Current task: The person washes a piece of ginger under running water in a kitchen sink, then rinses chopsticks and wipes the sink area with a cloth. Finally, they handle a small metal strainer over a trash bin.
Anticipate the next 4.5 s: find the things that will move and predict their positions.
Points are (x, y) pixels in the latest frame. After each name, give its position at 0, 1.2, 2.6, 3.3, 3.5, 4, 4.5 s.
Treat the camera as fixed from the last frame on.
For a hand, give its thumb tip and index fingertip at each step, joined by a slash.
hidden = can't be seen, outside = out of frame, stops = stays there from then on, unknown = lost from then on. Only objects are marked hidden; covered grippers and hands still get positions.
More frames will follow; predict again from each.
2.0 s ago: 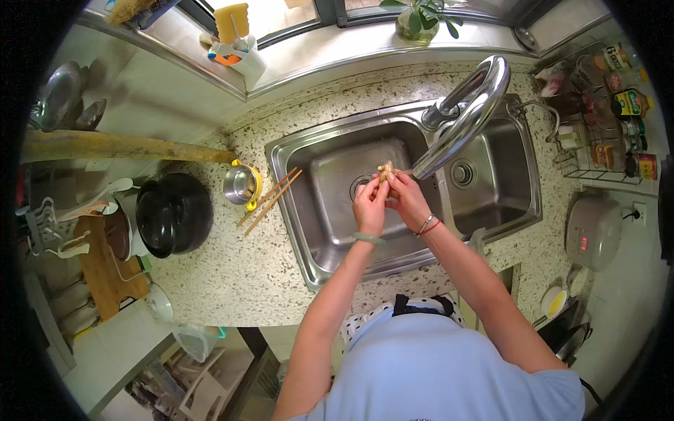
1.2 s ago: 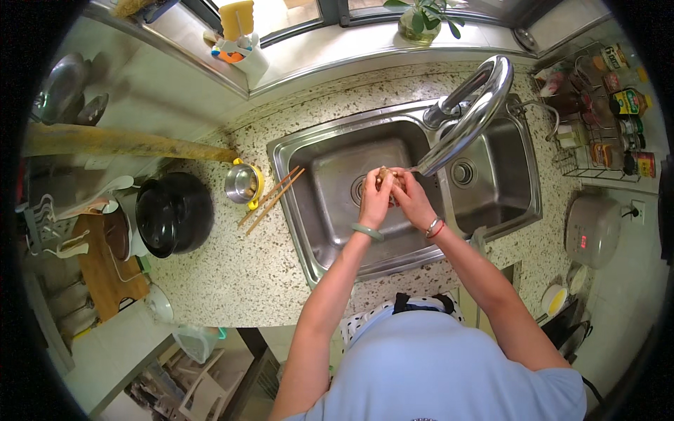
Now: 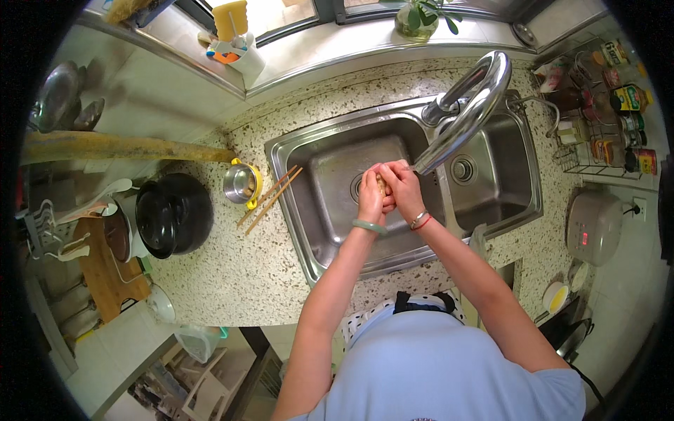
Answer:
left hand: (373, 168)/(386, 167) (370, 164)/(387, 165) (378, 169)/(390, 175) (385, 167)/(398, 161) (385, 168)/(398, 162) (386, 168)/(400, 161) (376, 161)/(388, 157)
right hand: (385, 165)/(381, 175) (389, 171)/(379, 168) (388, 177)/(380, 170) (394, 175)/(387, 168) (395, 175)/(388, 167) (399, 173)/(391, 168) (402, 167)/(397, 165)

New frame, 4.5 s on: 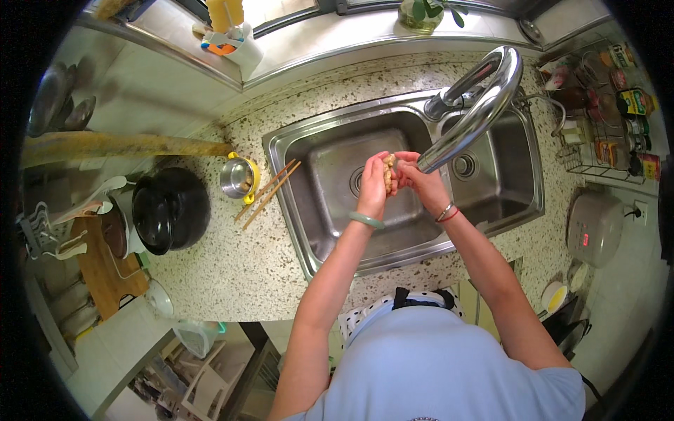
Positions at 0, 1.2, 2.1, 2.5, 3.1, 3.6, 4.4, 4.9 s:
left hand: (376, 157)/(388, 153) (378, 160)/(396, 158) (381, 165)/(396, 168) (383, 165)/(396, 169) (380, 166)/(395, 168) (378, 166)/(395, 168) (381, 169)/(398, 172) (392, 171)/(383, 144)
right hand: (402, 163)/(397, 160) (393, 172)/(388, 165) (392, 178)/(386, 168) (394, 179)/(387, 170) (394, 176)/(391, 170) (395, 174)/(388, 168) (400, 172)/(392, 170) (399, 167)/(394, 164)

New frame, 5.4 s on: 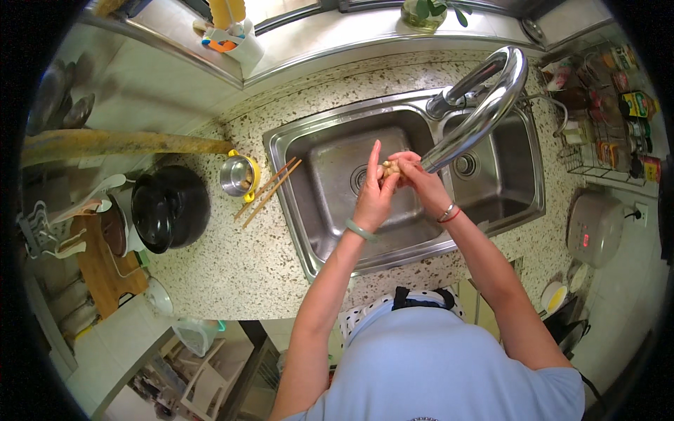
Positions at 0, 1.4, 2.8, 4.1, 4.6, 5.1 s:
piece of ginger root: (391, 169) (396, 171) (393, 170) (403, 163) (388, 159) (391, 172)
left hand: (395, 176)/(376, 142) (387, 162)/(385, 161) (398, 173)/(396, 164) (400, 155)/(399, 157) (394, 154)/(390, 161) (380, 157)/(391, 168)
right hand: (402, 161)/(393, 162) (410, 164)/(401, 161) (405, 160)/(395, 160) (405, 160)/(407, 173) (404, 168)/(403, 177) (395, 168)/(390, 168)

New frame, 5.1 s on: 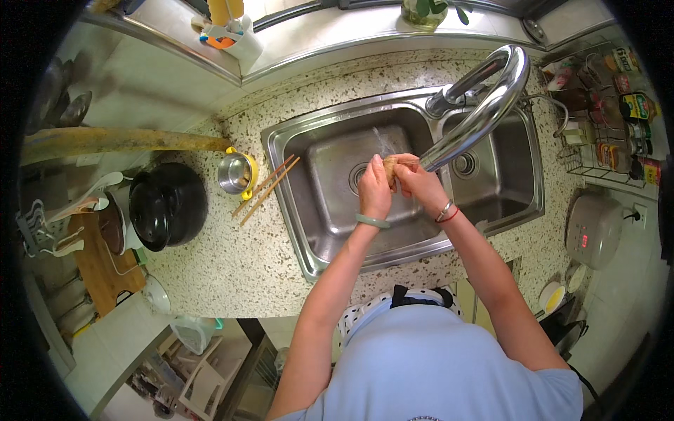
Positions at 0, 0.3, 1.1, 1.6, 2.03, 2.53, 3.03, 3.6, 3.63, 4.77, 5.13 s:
left hand: (379, 156)/(389, 167) (379, 155)/(384, 162) (383, 157)/(385, 164) (385, 161)/(384, 166) (383, 162)/(386, 170) (374, 162)/(390, 173) (388, 161)/(396, 169) (392, 178)/(388, 168) (392, 178)/(389, 168) (375, 164)/(390, 170) (378, 167)/(385, 161)
right hand: (394, 167)/(389, 167) (397, 165)/(390, 160) (400, 165)/(393, 163) (398, 164)/(392, 167) (398, 163)/(392, 168) (396, 173)/(386, 160) (402, 171)/(393, 157) (392, 157)/(386, 162) (390, 159)/(386, 163) (400, 163)/(394, 157) (393, 169)/(391, 153)

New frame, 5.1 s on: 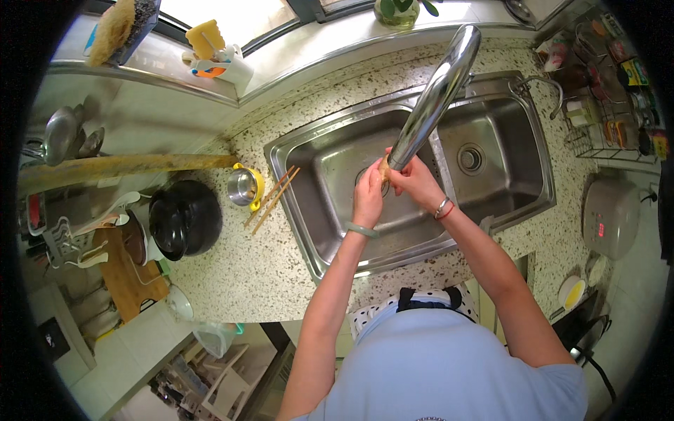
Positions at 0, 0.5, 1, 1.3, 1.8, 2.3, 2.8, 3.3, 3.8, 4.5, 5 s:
piece of ginger root: (384, 171) (385, 169) (387, 171) (386, 172) (385, 173) (387, 171) (387, 173) (384, 177) (379, 181) stops
left hand: (375, 170)/(383, 164) (376, 170)/(384, 168) (374, 167)/(386, 175) (374, 169)/(388, 168) (375, 169)/(385, 177) (381, 174)/(382, 165) (378, 174)/(384, 169) (371, 170)/(381, 180) (363, 171)/(376, 181) stops
right hand: (389, 172)/(387, 156) (390, 175)/(386, 156) (391, 176)/(384, 158) (391, 172)/(384, 157) (391, 174)/(384, 159) (389, 176)/(383, 161) (391, 175)/(385, 165) (390, 171)/(382, 172) (391, 172)/(381, 164) (388, 177)/(392, 173) (390, 178)/(391, 175)

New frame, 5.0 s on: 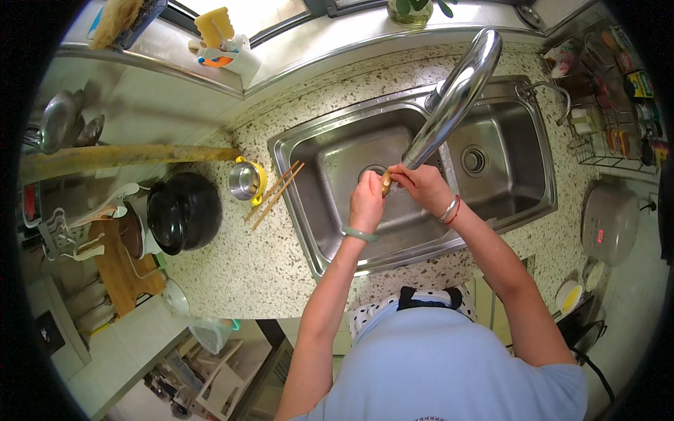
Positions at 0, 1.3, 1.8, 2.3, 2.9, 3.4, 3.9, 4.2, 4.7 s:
piece of ginger root: (385, 182) (386, 174) (387, 175) (389, 176) (390, 182) (389, 180) (399, 172) (395, 166) (392, 166)
left hand: (373, 172)/(380, 182) (378, 174)/(382, 174) (379, 174)/(384, 174) (380, 172)/(385, 175) (378, 172)/(389, 180) (375, 159)/(384, 175) (388, 149)/(394, 165) (397, 157)/(395, 160) (390, 157)/(392, 152)
right hand: (396, 177)/(397, 173) (393, 171)/(384, 163) (392, 171)/(384, 163) (394, 168)/(386, 164) (392, 160)/(388, 168) (396, 166)/(397, 176) (409, 157)/(405, 171) (417, 158)/(412, 168) (413, 161)/(411, 170)

